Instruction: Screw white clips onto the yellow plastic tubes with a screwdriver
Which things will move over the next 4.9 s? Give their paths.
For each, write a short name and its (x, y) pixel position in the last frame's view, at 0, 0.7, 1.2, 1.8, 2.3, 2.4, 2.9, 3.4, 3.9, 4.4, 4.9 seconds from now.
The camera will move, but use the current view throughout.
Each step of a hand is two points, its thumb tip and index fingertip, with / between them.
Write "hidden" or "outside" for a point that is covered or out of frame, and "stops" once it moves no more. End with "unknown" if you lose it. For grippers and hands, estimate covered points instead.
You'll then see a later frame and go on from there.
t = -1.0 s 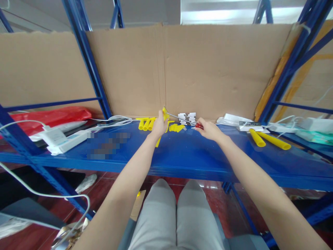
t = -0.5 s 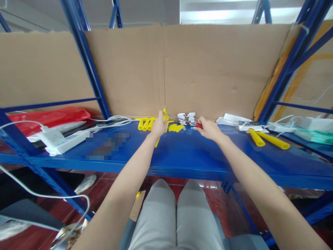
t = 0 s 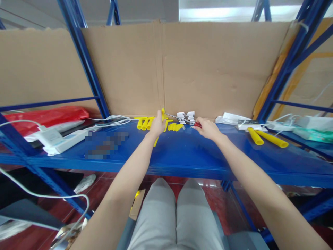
red-handled screwdriver: (190, 122) (191, 122) (190, 123) (190, 122) (190, 122) (190, 122) (190, 122) (190, 122) (191, 123) (194, 126) (199, 127)
yellow T-shaped plastic handle: (159, 128) (159, 128) (159, 128) (159, 128) (159, 128) (159, 128) (159, 128) (159, 129) (159, 128) (162, 135) (165, 140)
left hand: (165, 120)/(163, 113) (165, 120)/(163, 113) (165, 120)/(164, 113) (165, 120)/(163, 113) (165, 120)/(164, 113) (165, 120)/(164, 113) (165, 121)/(164, 114) (165, 120)/(164, 114) (165, 121)/(164, 115) (170, 127)/(169, 122) (174, 129)/(173, 125)
right hand: (194, 126)/(195, 124) (194, 125)/(195, 123) (194, 126)/(194, 125) (194, 126)/(193, 126) (194, 125)/(194, 126) (194, 125)/(195, 125) (194, 125)/(195, 125) (194, 126)/(194, 125) (194, 125)/(195, 125) (200, 130)/(201, 128) (206, 129)/(205, 128)

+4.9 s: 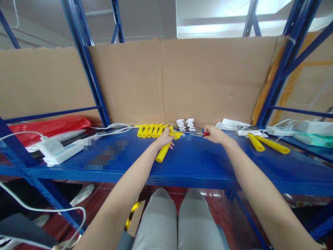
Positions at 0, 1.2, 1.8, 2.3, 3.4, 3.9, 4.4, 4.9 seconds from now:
red-handled screwdriver: (198, 134) (195, 143) stops
left hand: (174, 136)/(173, 132) (180, 138)/(179, 134) (183, 139)/(180, 135) (182, 139)/(180, 135) (182, 138)/(181, 135) (177, 135)/(178, 133) (176, 134)/(177, 132) (177, 134)/(180, 133)
right hand: (206, 136)/(205, 135) (197, 147)/(198, 145) (182, 133)/(182, 134) (183, 133)/(182, 133) (187, 137)/(185, 137) (185, 137)/(184, 138) (181, 146)/(182, 145) (182, 145)/(182, 145)

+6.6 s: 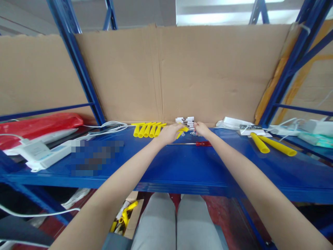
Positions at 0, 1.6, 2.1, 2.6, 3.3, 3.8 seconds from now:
yellow T-shaped plastic handle: (169, 137) (163, 143) (163, 143) (163, 142) (161, 139) (158, 138)
small yellow clamp plate: hidden hidden hidden (186, 133) (182, 129) (187, 119)
left hand: (178, 132)/(184, 128) (177, 139)/(182, 137) (178, 140)/(184, 137) (178, 138)/(187, 132) (176, 135)/(180, 126) (170, 132)/(174, 125)

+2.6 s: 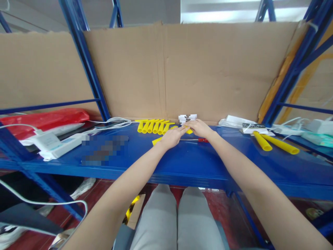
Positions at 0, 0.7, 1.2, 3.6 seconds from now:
yellow T-shaped plastic handle: (166, 138) (164, 134) (161, 134) (164, 126)
small yellow clamp plate: (188, 130) (184, 126) (190, 116) (178, 130)
left hand: (180, 134)/(189, 128) (178, 131)/(183, 122) (173, 128)/(177, 121) (168, 128)/(168, 125)
right hand: (190, 127)/(183, 126) (190, 126)/(187, 127) (193, 124)/(192, 124) (180, 130)/(179, 130)

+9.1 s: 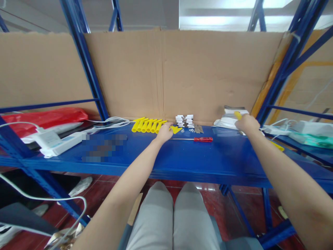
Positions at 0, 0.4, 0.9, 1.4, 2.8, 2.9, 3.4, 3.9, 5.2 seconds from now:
yellow T-shaped plastic handle: (245, 122) (194, 110) (185, 125) (176, 126) (165, 127) (165, 129) (168, 131) (169, 134) (168, 133)
black and white card sleeve: (236, 113) (182, 101) (177, 114) (177, 117) (193, 111) (191, 110) (182, 111) (182, 118) (185, 123)
left hand: (170, 129)/(175, 124) (176, 125)/(168, 111) (179, 131)/(179, 118) (178, 130)/(180, 123) (168, 124)/(160, 117) (168, 125)/(164, 119) (170, 128)/(171, 124) stops
right hand: (235, 121)/(237, 117) (192, 113)/(192, 108) (183, 127)/(181, 120) (181, 124)/(182, 120) (202, 111)/(202, 108) (199, 111)/(199, 108) (189, 108)/(188, 110) (190, 110)/(190, 112) (188, 127)/(186, 129)

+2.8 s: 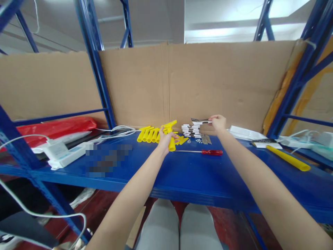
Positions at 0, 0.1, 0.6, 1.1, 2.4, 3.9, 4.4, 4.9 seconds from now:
yellow T-shaped plastic handle: (171, 138) (172, 140) (175, 143) (175, 146) (174, 145) (173, 148) (172, 154) (170, 155)
black and white card sleeve: (201, 121) (198, 120) (189, 121) (189, 127) (192, 133) hidden (218, 136) (218, 136)
left hand: (175, 135)/(166, 127) (174, 136)/(170, 129) (177, 139)/(177, 135) (178, 139)/(179, 137) (177, 138)/(178, 135) (178, 141)/(177, 136) (178, 141)/(179, 138) (177, 143)/(177, 141)
right hand: (210, 120)/(210, 117) (207, 120)/(207, 118) (195, 117)/(194, 118) (197, 119)/(197, 121) (195, 138)/(193, 139) unknown

